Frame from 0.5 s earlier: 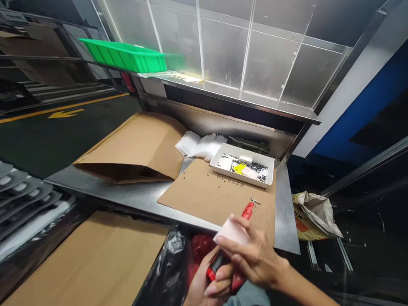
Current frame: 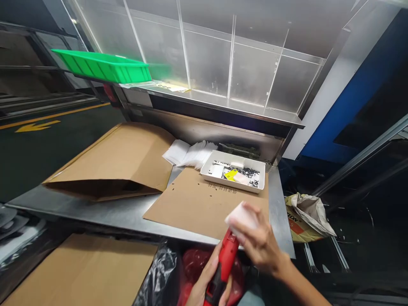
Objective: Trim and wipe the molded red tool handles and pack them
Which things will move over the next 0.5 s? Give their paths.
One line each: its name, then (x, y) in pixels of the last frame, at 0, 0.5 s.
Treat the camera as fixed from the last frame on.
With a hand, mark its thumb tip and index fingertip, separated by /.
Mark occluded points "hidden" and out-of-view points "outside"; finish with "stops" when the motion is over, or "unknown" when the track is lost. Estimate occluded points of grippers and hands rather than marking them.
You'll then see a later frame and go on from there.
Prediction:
left hand: (219, 255)/(233, 242) (231, 271)/(227, 241)
right hand: (245, 227)/(232, 214) (246, 237)/(231, 225)

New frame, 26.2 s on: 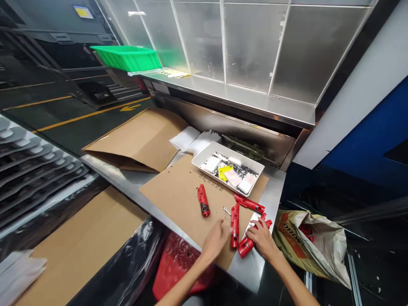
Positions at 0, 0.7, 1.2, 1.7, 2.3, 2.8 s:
red tool handle with black grip: (203, 201) (203, 201) (203, 201) (202, 196) (171, 230) (118, 251)
plain red tool handle: (235, 225) (223, 208) (218, 211) (217, 206) stops
plain red tool handle: (250, 204) (250, 204) (244, 202) (242, 204) (238, 217) (238, 217)
plain red tool handle: (251, 234) (227, 226) (222, 227) stops
plain red tool handle: (254, 240) (235, 233) (228, 236) stops
left hand: (230, 227)/(227, 220) (216, 219)/(214, 212) (212, 224)/(211, 217) (208, 202)/(200, 200) (155, 232)/(178, 226) (96, 264)/(124, 240)
right hand: (249, 235)/(247, 236) (229, 232)/(225, 232) (244, 222)/(235, 211) (248, 213)/(250, 206) (216, 219)/(217, 218) (210, 202)/(211, 206)

